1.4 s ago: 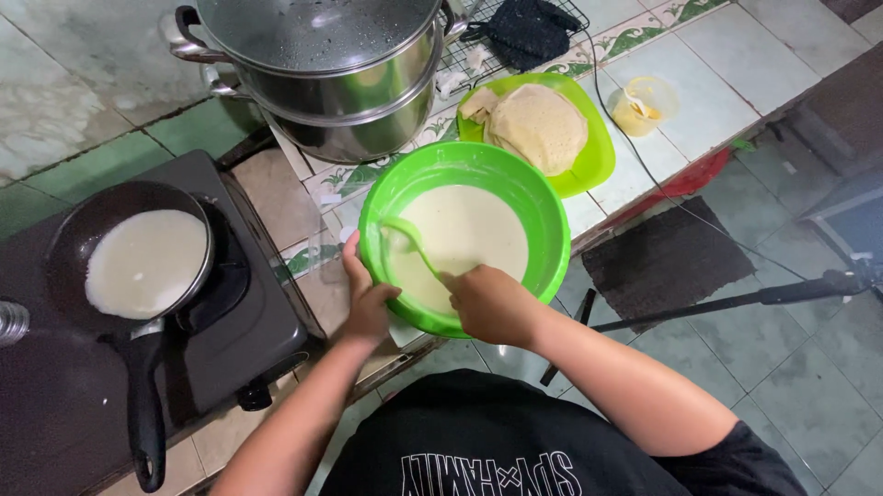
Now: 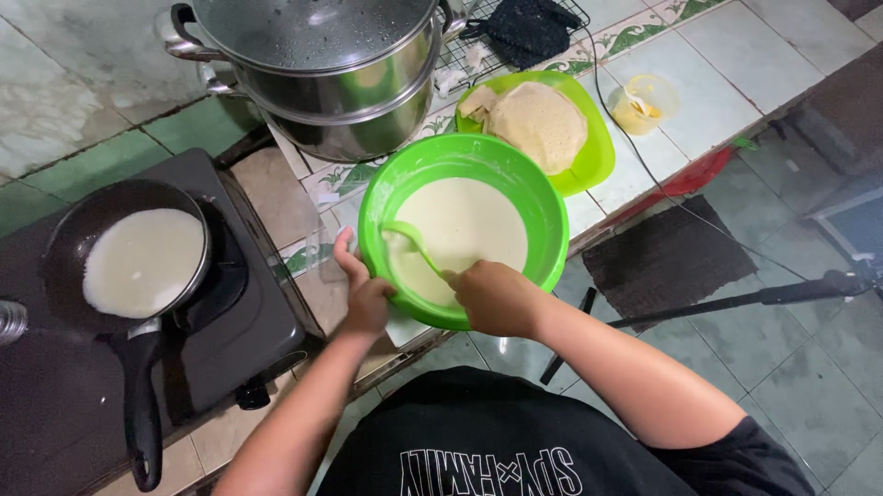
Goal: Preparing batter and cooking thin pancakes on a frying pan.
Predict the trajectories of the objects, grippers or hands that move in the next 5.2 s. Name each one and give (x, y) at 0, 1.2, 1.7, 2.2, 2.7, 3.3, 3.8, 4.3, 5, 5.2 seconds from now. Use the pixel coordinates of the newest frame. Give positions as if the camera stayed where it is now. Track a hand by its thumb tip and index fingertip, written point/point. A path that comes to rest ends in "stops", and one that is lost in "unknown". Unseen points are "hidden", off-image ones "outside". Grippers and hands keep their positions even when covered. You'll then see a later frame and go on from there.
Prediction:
green plastic ladle: (421, 249) (424, 239) (486, 273) (451, 203) (508, 218) (468, 252) (467, 172) (475, 191) (462, 264) (490, 250)
left hand: (387, 285)/(353, 228) (371, 266)/(349, 212) (371, 266)/(352, 212) (371, 267)/(353, 213) stops
right hand: (470, 303)/(450, 280) (472, 268)/(460, 265) (561, 278)/(521, 275) (508, 226)/(489, 209) (563, 235)/(570, 235) (505, 256)/(497, 254) (549, 212)/(534, 193) (520, 227)/(510, 199) (514, 268)/(514, 266) (541, 250)/(547, 249)

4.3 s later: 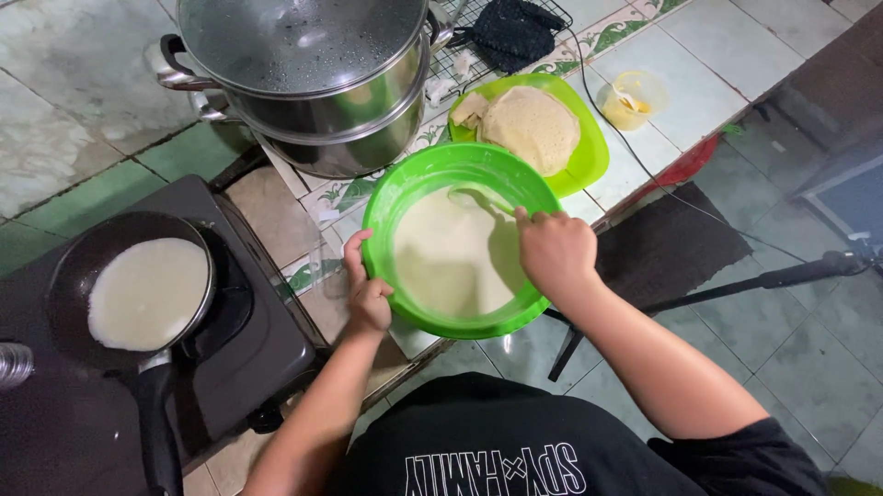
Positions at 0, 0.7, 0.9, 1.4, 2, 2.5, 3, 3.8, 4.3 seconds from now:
green plastic ladle: (486, 203) (478, 277) (506, 261) (458, 241) (457, 217) (490, 202) (495, 279) (506, 173) (475, 238)
right hand: (534, 236)/(521, 208) (531, 277)/(531, 275) (558, 257)/(563, 256) (499, 247)/(506, 245) (509, 215)/(507, 217) (541, 220)/(547, 226) (520, 270)/(528, 264) (568, 206)/(571, 209) (519, 256)/(520, 241)

